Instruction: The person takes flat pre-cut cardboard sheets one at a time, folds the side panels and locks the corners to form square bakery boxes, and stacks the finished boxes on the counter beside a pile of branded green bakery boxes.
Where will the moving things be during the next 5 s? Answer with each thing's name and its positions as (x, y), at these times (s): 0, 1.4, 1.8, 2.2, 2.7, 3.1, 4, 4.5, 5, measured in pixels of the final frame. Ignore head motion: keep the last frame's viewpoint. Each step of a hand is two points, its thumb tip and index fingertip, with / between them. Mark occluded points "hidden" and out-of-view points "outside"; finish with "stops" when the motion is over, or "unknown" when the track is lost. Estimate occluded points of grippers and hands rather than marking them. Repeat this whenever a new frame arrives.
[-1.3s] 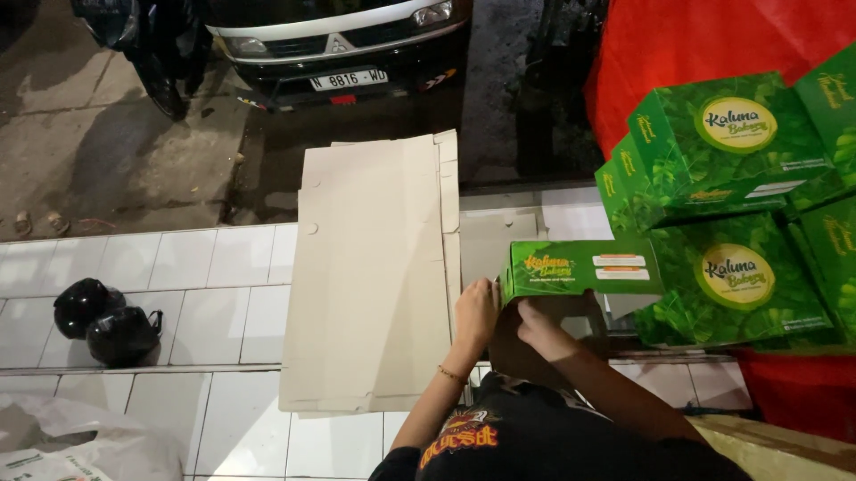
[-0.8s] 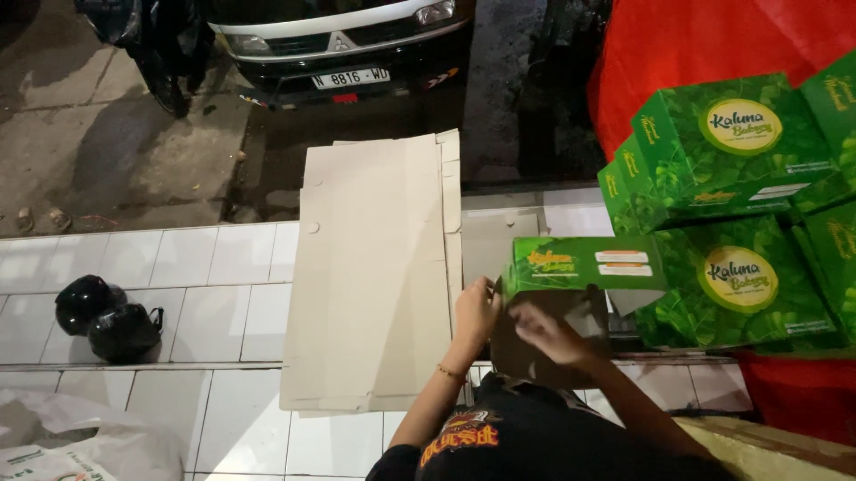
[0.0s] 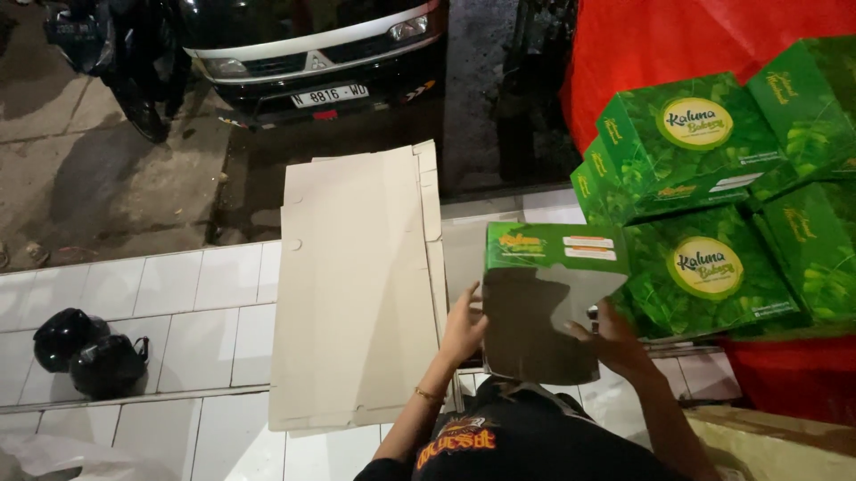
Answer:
green Kaluna Bakery box: (548, 299) (519, 315) (524, 320) (518, 318) (518, 313) (514, 312) (512, 310) (513, 310) (519, 316)
left hand: (488, 314)/(476, 280) (466, 309)/(454, 278) (471, 313)/(457, 276) (454, 292)/(450, 267) (506, 314)/(483, 280) (511, 319)/(489, 284) (509, 323)/(490, 286) (509, 326)/(490, 287) (490, 317)/(463, 293)
right hand: (568, 327)/(587, 292) (558, 295)/(565, 272) (555, 303)/(562, 277) (563, 297)/(561, 277) (573, 286)/(569, 268) (525, 312)/(541, 275) (522, 317)/(537, 280) (522, 318)/(537, 281) (553, 310)/(572, 291)

